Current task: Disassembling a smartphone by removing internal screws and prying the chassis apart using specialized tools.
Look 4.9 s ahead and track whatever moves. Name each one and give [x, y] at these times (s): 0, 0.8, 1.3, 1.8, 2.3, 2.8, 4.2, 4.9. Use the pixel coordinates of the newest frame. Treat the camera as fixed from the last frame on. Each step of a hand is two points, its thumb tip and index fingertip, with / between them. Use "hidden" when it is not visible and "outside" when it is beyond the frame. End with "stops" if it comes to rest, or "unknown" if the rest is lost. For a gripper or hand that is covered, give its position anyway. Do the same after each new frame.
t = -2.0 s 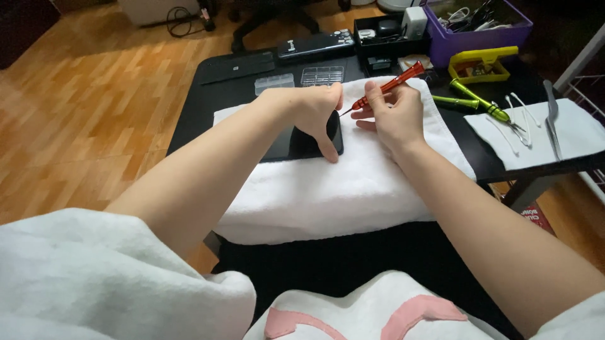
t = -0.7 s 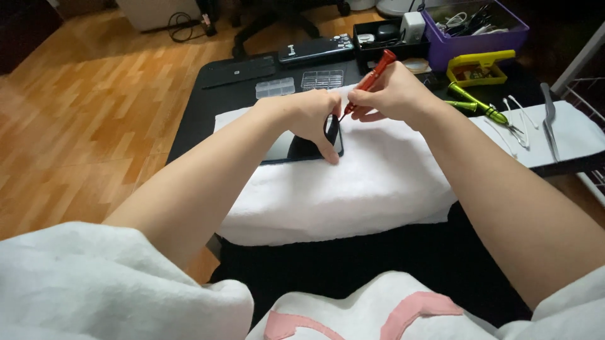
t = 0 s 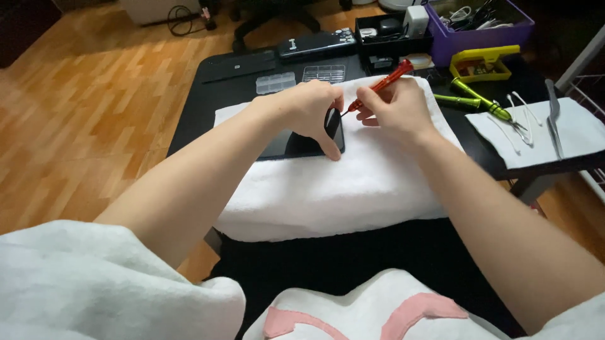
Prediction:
red precision screwdriver: [380, 86] [388, 92] [358, 84] [377, 93] [385, 102] [385, 98] [363, 90] [379, 96]
right hand: [357, 90]/[359, 98] [368, 85]/[368, 103] [344, 98]/[352, 103] [356, 104]/[357, 110] [363, 106]/[364, 113] [365, 97]/[367, 106] [345, 105]/[352, 111] [356, 102]/[361, 109]

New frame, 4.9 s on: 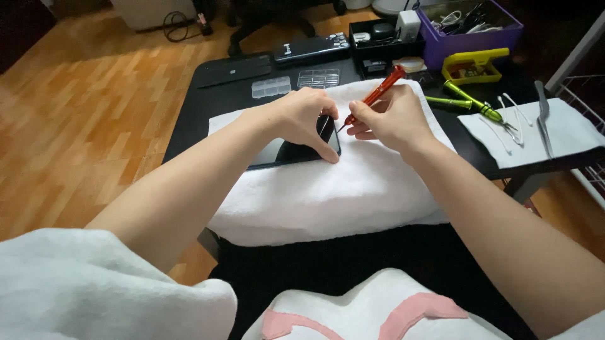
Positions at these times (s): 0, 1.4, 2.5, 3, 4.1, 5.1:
red precision screwdriver: [372, 97] [374, 83] [355, 88] [374, 93] [381, 115] [382, 115]
left hand: [332, 160]/[337, 120] [336, 163]/[327, 117] [337, 164]/[333, 121] [335, 165]/[330, 122] [334, 175]/[335, 124] [332, 180]/[334, 118]
right hand: [350, 103]/[355, 110] [357, 85]/[362, 86] [338, 92]/[351, 94] [359, 95]/[364, 97] [380, 121]/[373, 119] [377, 120]/[375, 120]

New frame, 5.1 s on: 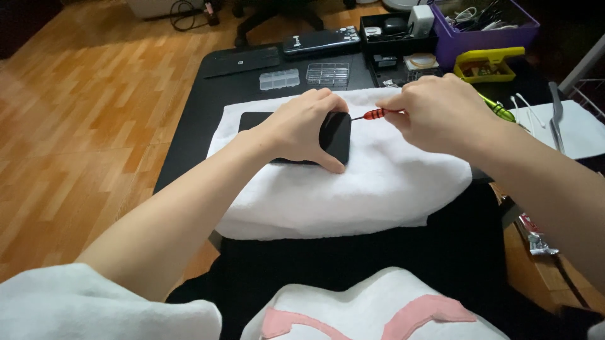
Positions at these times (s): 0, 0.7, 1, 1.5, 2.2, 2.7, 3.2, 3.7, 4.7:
red precision screwdriver: [392, 111] [384, 107] [389, 114] [392, 122] [392, 127] [389, 88] [399, 114] [399, 125] [398, 131]
black smartphone: [296, 139] [295, 139] [295, 141] [297, 141] [295, 143] [294, 117] [311, 127] [307, 147] [312, 142]
left hand: [340, 175]/[344, 113] [341, 173]/[343, 116] [338, 174]/[343, 115] [340, 176]/[345, 113] [305, 171]/[311, 119] [305, 143]/[311, 84] [332, 122]/[329, 120] [336, 137]/[342, 114] [355, 121]/[345, 110]
right hand: [387, 116]/[385, 116] [375, 107]/[386, 117] [387, 115]/[387, 119] [386, 125]/[380, 131] [381, 132]/[376, 122] [382, 101]/[373, 84] [397, 120]/[384, 107] [395, 133]/[386, 119] [399, 139]/[387, 124]

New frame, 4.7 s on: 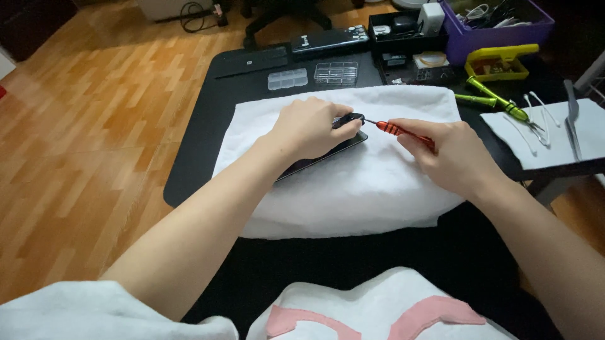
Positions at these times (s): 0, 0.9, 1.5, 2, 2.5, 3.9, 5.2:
red precision screwdriver: [403, 133] [399, 142] [384, 144] [397, 152] [381, 165] [371, 152] [348, 165]
left hand: [360, 123]/[349, 112] [360, 123]/[351, 113] [362, 121]/[349, 112] [347, 154]/[340, 119] [346, 148]/[340, 116] [321, 163]/[307, 125] [321, 166]/[314, 127]
right hand: [403, 141]/[391, 126] [398, 147]/[388, 131] [386, 148]/[381, 129] [398, 153]/[387, 143] [388, 173]/[378, 154] [378, 154]/[364, 144] [361, 169]/[347, 160]

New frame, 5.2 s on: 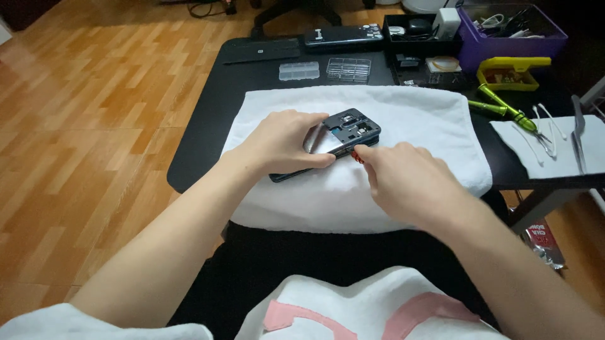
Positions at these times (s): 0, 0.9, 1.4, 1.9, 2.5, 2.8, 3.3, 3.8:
red precision screwdriver: [361, 160] [366, 165] [347, 173] [343, 171] [338, 162] [337, 154] [347, 144] [339, 142]
black smartphone: [326, 141] [325, 139] [324, 138] [323, 137] [324, 139] [321, 141] [321, 119] [322, 112]
left hand: [334, 159]/[328, 119] [309, 169]/[303, 128] [310, 162]/[302, 131] [310, 160]/[302, 131] [311, 166]/[307, 136] [306, 168]/[304, 136] [305, 153]/[297, 113] [306, 140]/[297, 108]
right hand: [374, 165]/[360, 155] [373, 171]/[359, 154] [358, 185]/[346, 162] [352, 184]/[341, 159] [346, 168]/[335, 164] [350, 154]/[341, 152] [353, 147]/[343, 128] [348, 148]/[336, 128]

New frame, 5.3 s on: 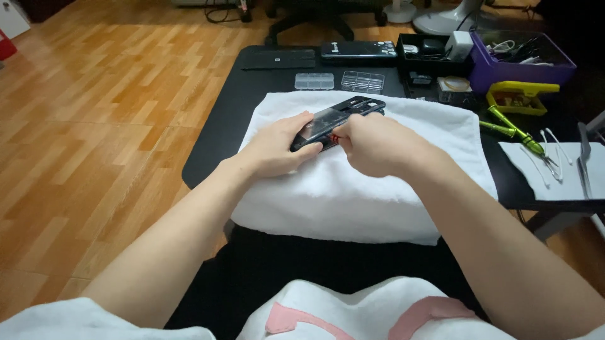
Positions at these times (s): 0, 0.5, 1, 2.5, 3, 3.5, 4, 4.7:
red precision screwdriver: [337, 140] [341, 155] [327, 149] [323, 151] [323, 156] [330, 158] [342, 175] [431, 114]
left hand: [323, 147]/[315, 115] [316, 135]/[319, 115] [311, 123]/[320, 116] [300, 114]/[313, 111] [314, 146]/[315, 121] [313, 154]/[314, 122] [316, 165]/[316, 128] [358, 149]/[353, 93]
right hand: [351, 143]/[350, 157] [346, 162]/[339, 142] [337, 161]/[330, 137] [332, 161]/[324, 137] [340, 164]/[331, 157] [339, 162]/[332, 156] [352, 187]/[344, 168] [429, 121]/[430, 128]

